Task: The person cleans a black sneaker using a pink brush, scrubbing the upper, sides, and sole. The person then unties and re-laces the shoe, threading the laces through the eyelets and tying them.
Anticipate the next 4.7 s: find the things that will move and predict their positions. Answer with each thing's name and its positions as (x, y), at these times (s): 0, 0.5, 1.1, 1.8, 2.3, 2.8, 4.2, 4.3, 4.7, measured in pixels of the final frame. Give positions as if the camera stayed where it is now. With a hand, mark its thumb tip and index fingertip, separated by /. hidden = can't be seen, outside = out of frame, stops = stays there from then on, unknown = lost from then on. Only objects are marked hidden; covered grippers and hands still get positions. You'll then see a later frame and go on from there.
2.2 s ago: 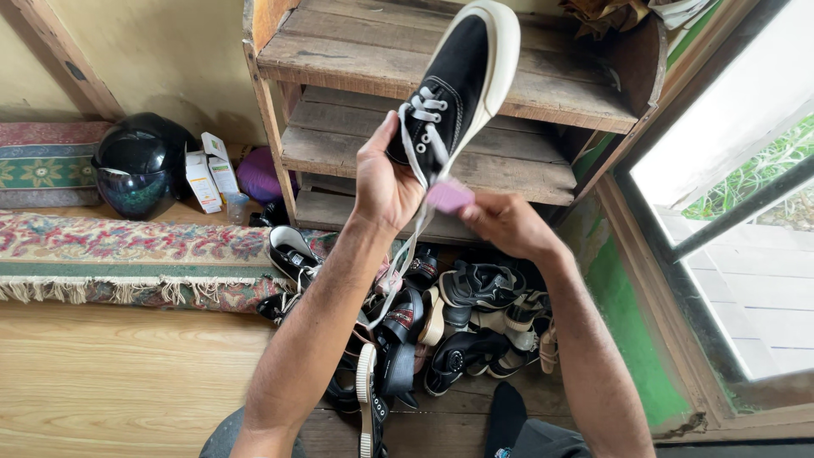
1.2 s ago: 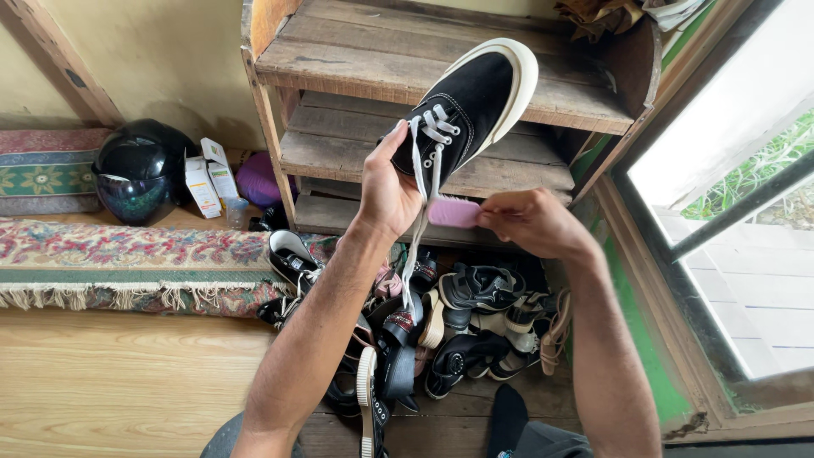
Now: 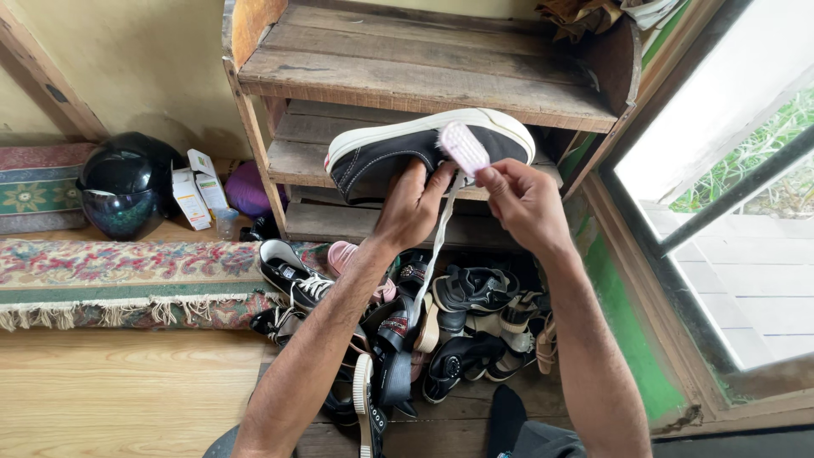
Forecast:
black sneaker with white sole: (430, 150) (427, 149) (435, 167) (478, 283) (464, 281) (459, 279) (494, 258) (499, 246) (478, 207)
pink brush: (466, 150) (504, 144) (556, 126) (528, 166) (503, 208) (499, 185) (563, 206) (568, 196) (571, 187)
white shoelace: (449, 197) (455, 185) (450, 191) (443, 286) (438, 288) (432, 289) (469, 262) (477, 253) (480, 221)
left hand: (447, 164)/(451, 151) (446, 160)/(451, 157) (434, 166)/(422, 187) (471, 253)/(470, 262) (468, 256)/(451, 265) (471, 263)/(446, 258) (497, 231)/(477, 237) (498, 218)/(491, 226) (475, 182)/(474, 193)
right hand: (482, 175)/(477, 181) (522, 170)/(517, 177) (564, 153)/(556, 166) (544, 187)/(547, 196) (522, 214)/(522, 225) (521, 196)/(522, 209) (583, 228)/(583, 239) (573, 231)/(585, 238) (535, 227)/(575, 239)

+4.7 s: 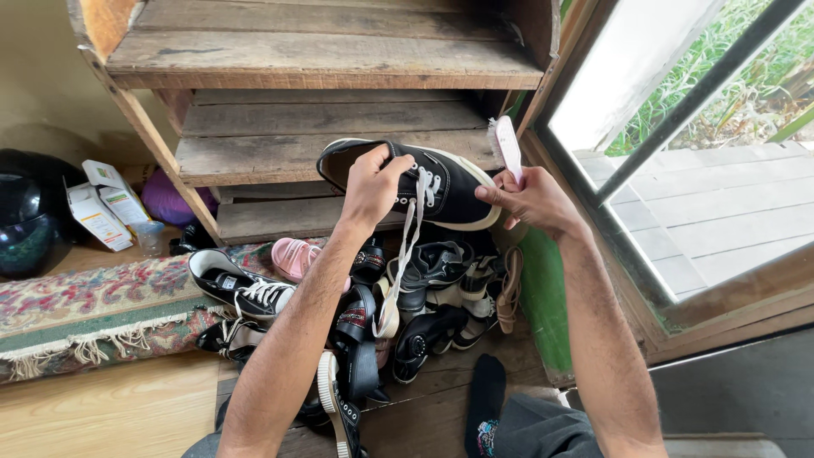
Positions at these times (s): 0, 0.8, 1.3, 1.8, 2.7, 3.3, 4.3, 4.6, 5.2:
black sneaker with white sole: (417, 183) (437, 163) (435, 182) (426, 203) (346, 210) (381, 220) (361, 228) (360, 222) (342, 215)
pink brush: (507, 148) (576, 98) (578, 92) (514, 111) (384, 280) hidden (426, 200) (381, 217) (387, 235)
white shoelace: (421, 197) (447, 169) (454, 180) (448, 189) (366, 203) (406, 223) (383, 214) (375, 209) (362, 200)
left hand: (409, 157)/(410, 168) (393, 159)/(388, 188) (375, 179)/(394, 185) (380, 208)/(419, 220) (342, 249)/(348, 239) (377, 272)/(351, 230) (358, 267)/(334, 230) (350, 259)/(342, 231) (330, 251)/(334, 230)
right hand: (479, 195)/(519, 200) (505, 127)/(532, 152) (502, 124)/(532, 147) (476, 143)/(487, 161) (391, 290)/(397, 283) (393, 281)/(403, 279) (439, 206)/(459, 213) (399, 229)/(413, 244) (411, 239)/(420, 241)

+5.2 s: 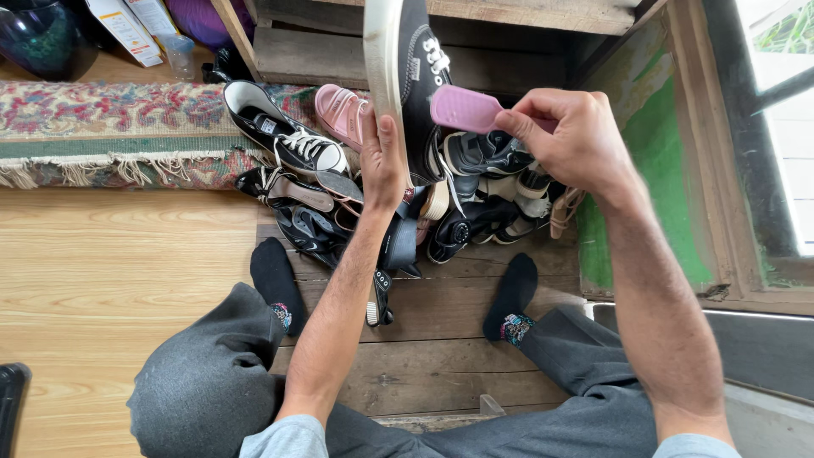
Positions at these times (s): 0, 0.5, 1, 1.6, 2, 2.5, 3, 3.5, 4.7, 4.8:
black sneaker with white sole: (407, 76) (402, 77) (384, 49) (271, 60) (188, 56) (153, 87) (44, 165) (46, 202) (98, 217) (118, 208)
pink brush: (468, 111) (463, 186) (416, 148) (414, 72) (308, 119) (264, 80) (70, 168) (178, 156) (214, 152) (228, 151)
white shoelace: (436, 59) (430, 55) (416, 31) (279, 4) (211, 9) (155, 31) (72, 91) (6, 138) (104, 175) (140, 170)
left hand: (388, 121)/(393, 95) (375, 116)/(384, 93) (358, 110)/(374, 87) (273, 122)/(268, 86) (234, 153)/(190, 104) (137, 154)/(148, 110) outside/(70, 148) outside/(69, 206) (34, 243)/(118, 228) (57, 239)/(126, 212)
right hand: (499, 122)/(507, 126) (487, 171)/(495, 173) (452, 146)/(456, 147) (406, 144)/(430, 140) (313, 173)/(331, 163) (259, 155)/(263, 158) (151, 206)/(170, 217) (203, 170)/(225, 187) (236, 166)/(255, 182) (249, 158)/(265, 176)

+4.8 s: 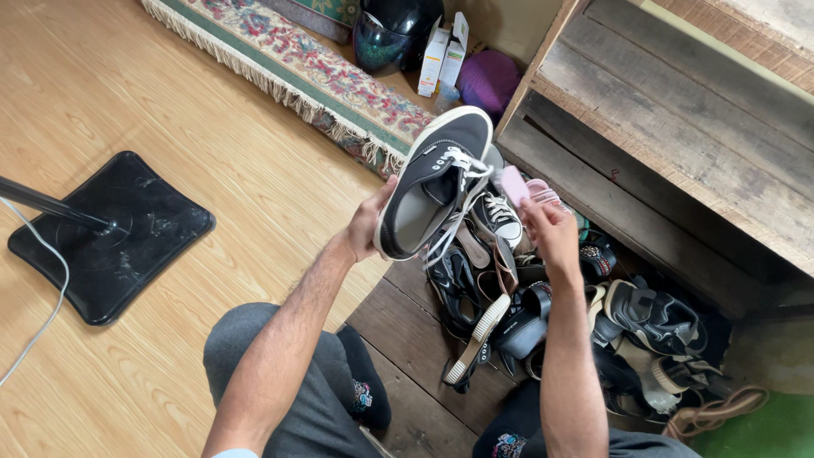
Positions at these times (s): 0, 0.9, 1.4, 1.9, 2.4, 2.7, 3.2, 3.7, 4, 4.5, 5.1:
black sneaker with white sole: (432, 182) (457, 199) (450, 207) (439, 175) (432, 176) (439, 173) (398, 152) (393, 159) (412, 166) (440, 188) (418, 172)
pink brush: (514, 187) (559, 180) (489, 180) (511, 167) (474, 180) (492, 168) (425, 243) (437, 228) (457, 202) (500, 174) (447, 203)
white shoelace: (467, 168) (487, 198) (477, 200) (464, 161) (455, 150) (463, 156) (416, 136) (406, 130) (421, 137) (461, 163) (430, 140)
left hand: (390, 178)/(429, 186) (420, 199)/(443, 204) (421, 202)/(441, 212) (395, 177)/(432, 180) (392, 178)/(437, 190) (408, 175)/(421, 204) (375, 168)/(384, 174) (368, 163)/(397, 164) (371, 167)/(424, 184) (401, 183)/(446, 205) (376, 169)/(427, 182)
right hand: (527, 202)/(522, 220) (556, 199)/(544, 219) (502, 199)/(498, 212) (520, 193)/(507, 206) (490, 201)/(487, 211) (505, 192)/(499, 204) (451, 244)/(454, 242) (462, 232)/(466, 225) (475, 217)/(477, 220) (508, 198)/(505, 204) (462, 223)/(460, 224)

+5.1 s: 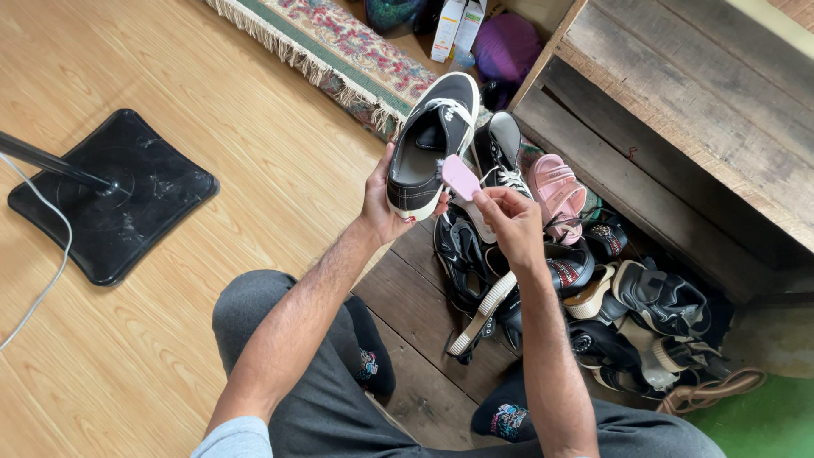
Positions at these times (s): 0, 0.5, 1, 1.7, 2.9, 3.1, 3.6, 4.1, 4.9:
black sneaker with white sole: (432, 144) (423, 125) (399, 124) (438, 160) (388, 151) (389, 152) (398, 144) (407, 138) (460, 133)
pink brush: (460, 178) (475, 185) (476, 177) (518, 103) (472, 180) (471, 179) (464, 167) (461, 166) hidden
white shoelace: (446, 109) (440, 97) (422, 119) (458, 182) (408, 150) (409, 151) (417, 146) (426, 139) (477, 104)
left hand: (387, 140)/(441, 155) (408, 157)/(418, 137) (409, 154)/(410, 130) (429, 203)/(432, 146) (396, 172)/(391, 152) (397, 172)/(392, 152) (406, 163)/(400, 143) (414, 155)/(410, 137) (444, 113)/(472, 117)
right hand: (476, 200)/(473, 201) (494, 204)/(488, 209) (493, 195)/(489, 200) (541, 124)/(543, 123) (478, 200)/(483, 196) (475, 199)/(482, 193) (468, 187)/(476, 175) (465, 183)/(474, 172) (480, 173)/(508, 121)

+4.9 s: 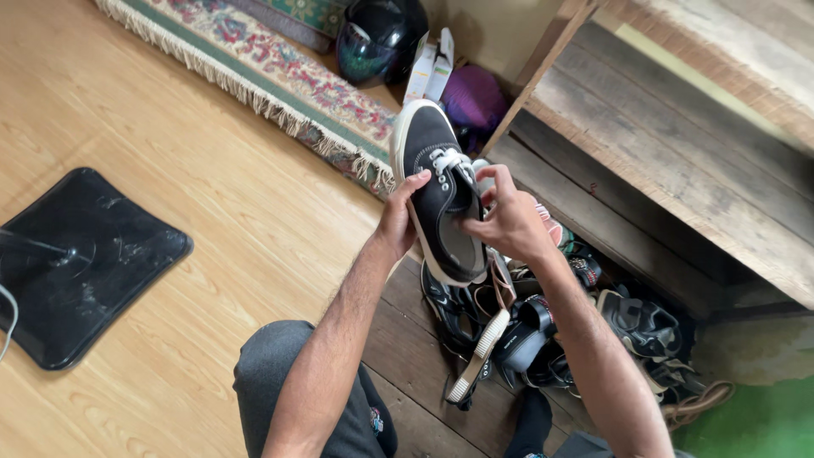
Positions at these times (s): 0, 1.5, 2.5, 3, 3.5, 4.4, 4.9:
black sneaker with white sole: (439, 188) (597, 159) (523, 187) (528, 233) (514, 225) (487, 176) (485, 175)
white shoelace: (452, 163) (597, 158) (592, 174) (560, 200) (588, 185) (504, 192) (503, 195)
left hand: (424, 173)/(447, 173) (551, 154)/(585, 155) (543, 184)/(550, 198) (565, 226)/(565, 234) (516, 203)/(524, 215) (465, 162)/(480, 167) (465, 157)/(478, 160)
right hand: (460, 222)/(479, 176) (587, 212)/(606, 205) (608, 168)/(607, 161) (571, 163)/(563, 160) (614, 131)/(625, 140) (504, 206)/(504, 206) (508, 212)/(508, 217)

